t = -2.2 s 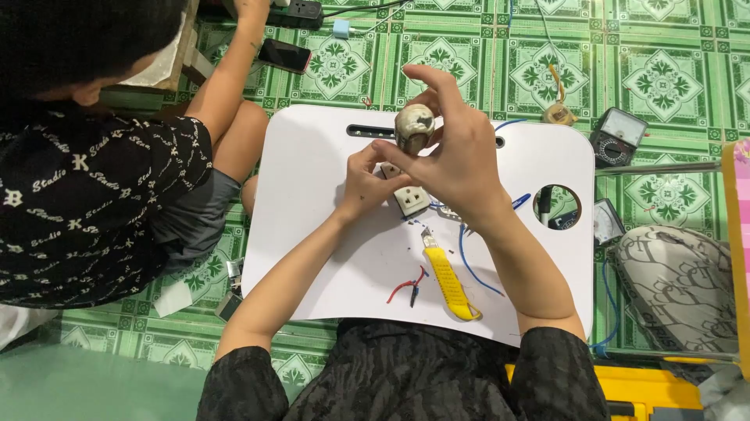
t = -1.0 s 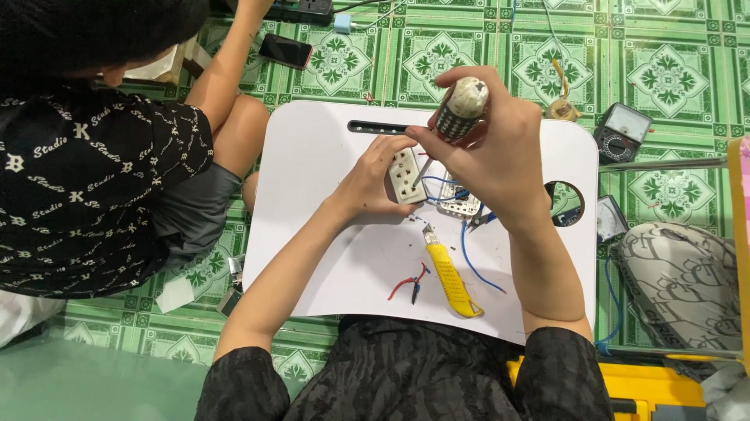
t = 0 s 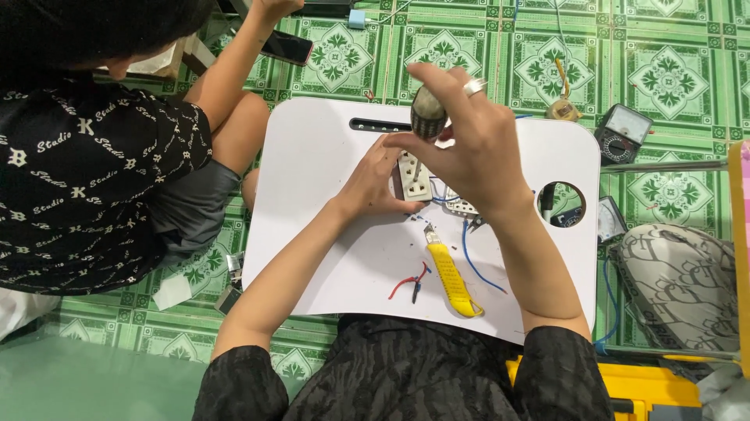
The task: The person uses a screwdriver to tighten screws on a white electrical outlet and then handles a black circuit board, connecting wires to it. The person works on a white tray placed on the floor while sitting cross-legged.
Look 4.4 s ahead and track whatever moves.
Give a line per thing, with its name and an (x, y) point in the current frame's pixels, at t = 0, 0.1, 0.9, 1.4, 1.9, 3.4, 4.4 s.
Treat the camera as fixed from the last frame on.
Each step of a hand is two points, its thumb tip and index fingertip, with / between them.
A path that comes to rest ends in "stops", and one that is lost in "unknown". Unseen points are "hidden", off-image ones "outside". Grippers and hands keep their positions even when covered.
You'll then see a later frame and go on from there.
screwdriver with worn white and black handle: (428, 119) (429, 121) (422, 137) (440, 132) (451, 134) (419, 139) (412, 129)
left hand: (423, 204)/(417, 140) (423, 206)/(418, 139) (423, 209)/(420, 150) (420, 179)/(430, 171) (419, 175)/(427, 168) (420, 177)/(408, 169) (407, 171)/(419, 169)
right hand: (382, 143)/(415, 76) (393, 130)/(416, 81) (434, 126)/(416, 120) (450, 117)/(422, 84) (422, 112)/(420, 76) (391, 136)/(393, 97) (392, 136)/(398, 89)

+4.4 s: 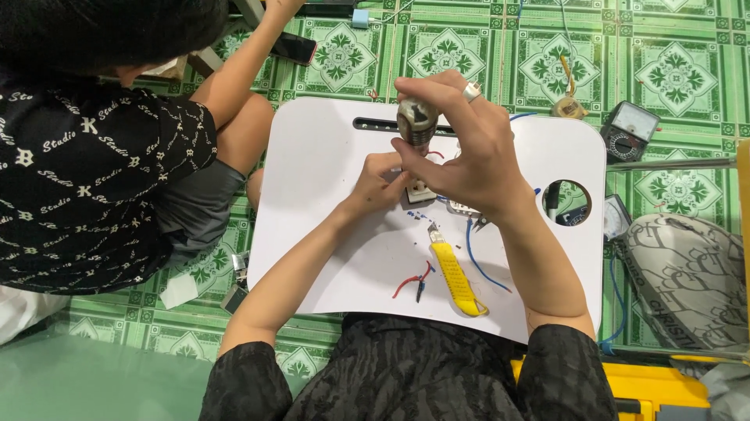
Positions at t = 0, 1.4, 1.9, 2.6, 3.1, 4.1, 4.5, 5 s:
screwdriver with worn white and black handle: (416, 125) (442, 94) (431, 95) (417, 108) (443, 90) (435, 85) (429, 96) (430, 101)
left hand: (411, 169)/(423, 166) (401, 167)/(416, 140) (406, 169)/(418, 146) (409, 167)/(417, 152) (417, 153)/(423, 149) (419, 147)/(428, 146) (423, 152)/(430, 143) (432, 160)/(421, 146)
right hand: (396, 133)/(402, 85) (412, 103)/(446, 48) (402, 114)/(430, 56) (403, 124)/(404, 76) (428, 82)/(434, 52) (413, 81)/(435, 22) (408, 94)/(420, 43) (406, 94)/(416, 47)

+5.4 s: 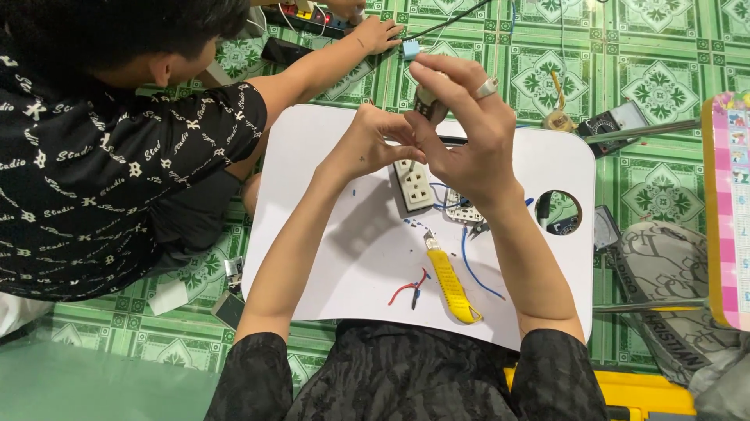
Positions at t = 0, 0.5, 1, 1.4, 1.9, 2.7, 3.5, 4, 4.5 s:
screwdriver with worn white and black handle: (427, 110) (416, 112) (421, 112) (426, 119) (433, 122) (428, 118) (433, 124) (572, 139) (642, 150)
left hand: (429, 160)/(416, 151) (418, 153)/(414, 147) (422, 157)/(418, 151) (415, 153)/(419, 153) (424, 153)/(414, 152) (416, 160)/(417, 161) (424, 164)/(428, 141) (397, 186)/(417, 175) (414, 197)/(414, 173)
right hand: (413, 102)/(415, 70) (403, 114)/(404, 79) (412, 108)/(407, 88) (421, 114)/(401, 81) (416, 108)/(411, 77) (412, 114)/(413, 84) (401, 120)/(425, 59) (545, 102)/(598, 71) (600, 98)/(677, 66)

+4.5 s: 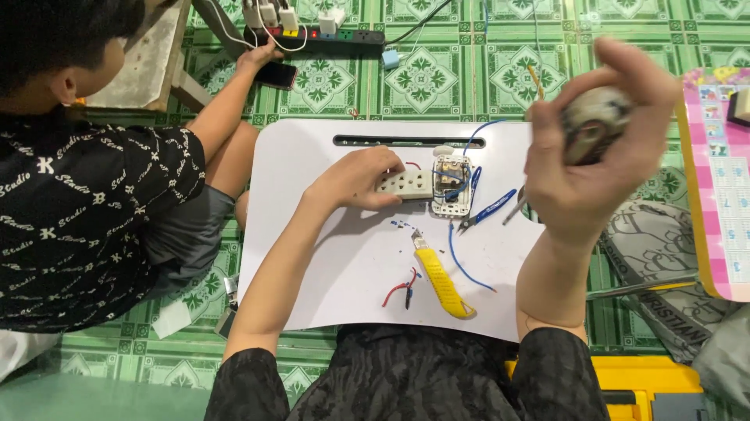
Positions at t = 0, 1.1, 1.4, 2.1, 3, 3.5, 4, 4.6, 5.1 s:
screwdriver with worn white and black handle: (582, 136) (501, 234) (500, 233) (450, 177) (392, 177) (391, 165) (409, 170) (424, 140) (446, 155)
white electrical outlet: (404, 185) (414, 208) (414, 207) (411, 204) (404, 206) (409, 206) stops
left hand: (398, 200)/(396, 177) (417, 223)/(414, 193) (415, 220)/(413, 192) (413, 221)/(414, 193) (418, 220)/(413, 196) (417, 219)/(415, 199) (416, 220)/(417, 193) (416, 217)/(409, 194) (417, 219)/(420, 189)
right hand: (540, 91)/(599, 56) (442, 228)/(432, 194) (444, 231)/(429, 192) (498, 157)/(463, 168) (422, 191)/(408, 146) (413, 176)/(391, 137) (447, 168)/(401, 145) (386, 169)/(391, 166) (403, 185)/(414, 180)

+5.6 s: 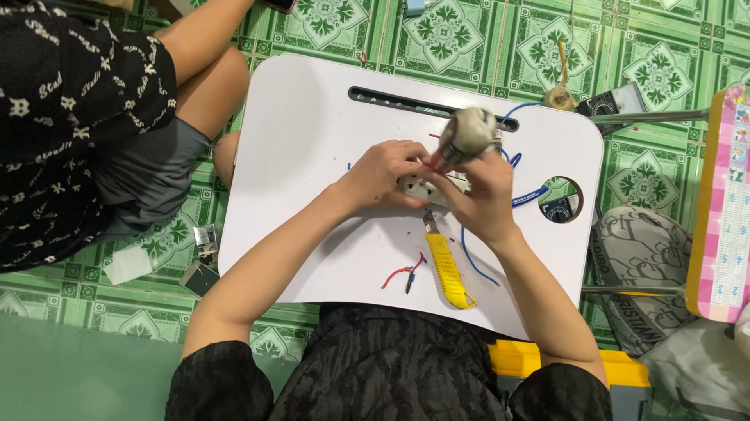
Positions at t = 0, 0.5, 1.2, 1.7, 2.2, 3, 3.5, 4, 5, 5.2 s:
screwdriver with worn white and black handle: (462, 139) (482, 159) (480, 159) (481, 176) (450, 130) (463, 182) (472, 193) (479, 155) (474, 190) (460, 189)
left hand: (435, 203)/(427, 177) (433, 203)/(438, 173) (433, 202)/(436, 174) (433, 205)/(436, 176) (430, 202)/(434, 151) (481, 192)/(500, 165) (475, 227)/(465, 180) (454, 176)/(512, 107) (471, 206)/(475, 202) (499, 223)/(463, 163)
right hand: (430, 173)/(432, 165) (438, 172)/(445, 180) (434, 174)/(441, 182) (440, 176)/(440, 175) (429, 172)/(430, 166) (445, 201)/(446, 186) (429, 218)/(489, 164) (505, 151)/(482, 127) (499, 196)/(448, 150) (443, 196)/(465, 151)

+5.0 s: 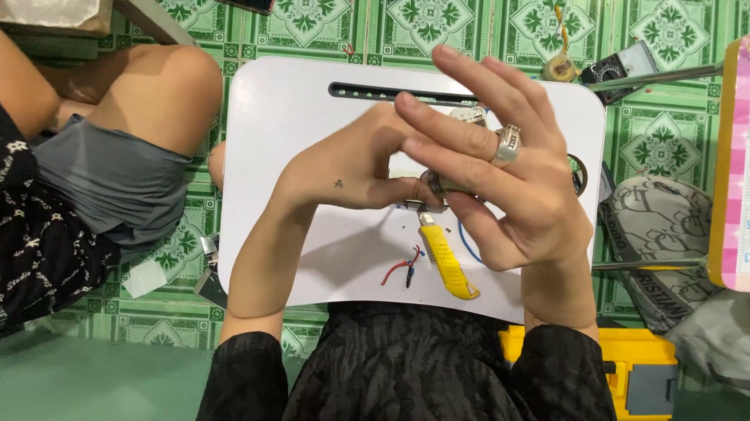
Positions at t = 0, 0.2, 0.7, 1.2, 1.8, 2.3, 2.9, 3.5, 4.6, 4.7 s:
screwdriver with worn white and black handle: (441, 184) (429, 184) (429, 175) (432, 194) (441, 174) (431, 174) (447, 196) hidden (442, 158) (441, 171)
left hand: (440, 201)/(451, 194) (476, 215)/(434, 155) (469, 197)/(472, 131) (447, 191)/(447, 156) (445, 202)/(434, 172) (461, 186)/(478, 122) (435, 195)/(448, 187) (449, 203)/(430, 174) (412, 207)/(402, 179) (412, 207)/(409, 181)
right hand: (462, 189)/(404, 146) (410, 194)/(425, 144) (410, 176)/(429, 155) (397, 201)/(408, 161) (415, 184)/(428, 127) (432, 170)/(426, 145) (425, 186)/(416, 174) (429, 173)/(410, 164) (424, 163)/(438, 140) (452, 167)/(435, 141)

